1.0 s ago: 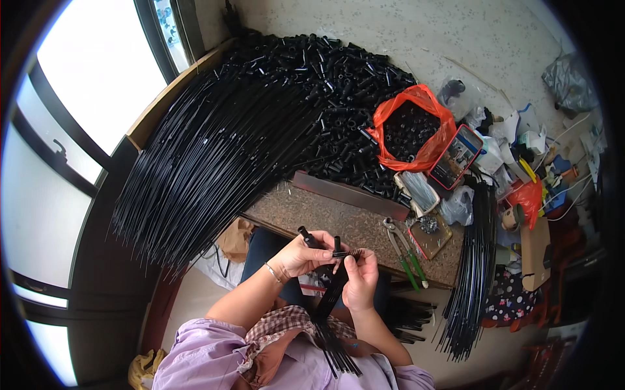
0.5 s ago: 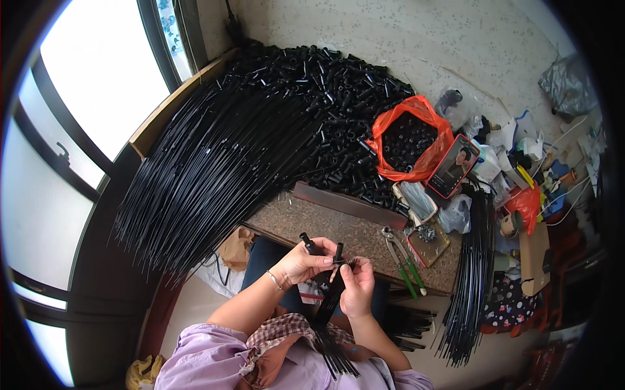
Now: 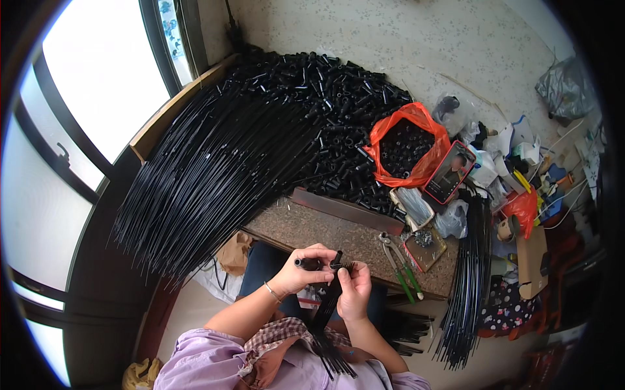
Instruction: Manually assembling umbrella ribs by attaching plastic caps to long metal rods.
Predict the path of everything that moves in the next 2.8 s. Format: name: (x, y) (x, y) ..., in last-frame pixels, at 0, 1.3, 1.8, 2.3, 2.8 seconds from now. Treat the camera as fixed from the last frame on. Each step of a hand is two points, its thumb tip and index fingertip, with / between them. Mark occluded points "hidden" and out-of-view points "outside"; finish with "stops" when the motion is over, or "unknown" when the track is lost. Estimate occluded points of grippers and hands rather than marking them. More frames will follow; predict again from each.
black plastic tubular cap: (309, 264) (314, 234) (341, 243) (339, 255) (353, 263)
left hand: (332, 276)/(337, 258) (332, 238)/(349, 232) (344, 253)/(351, 242) (347, 263)/(332, 254) (341, 297)/(347, 262)
right hand: (341, 271)/(348, 264) (338, 275)/(334, 274) (341, 277)/(336, 277) (339, 280)/(334, 279) (347, 285)/(341, 277)

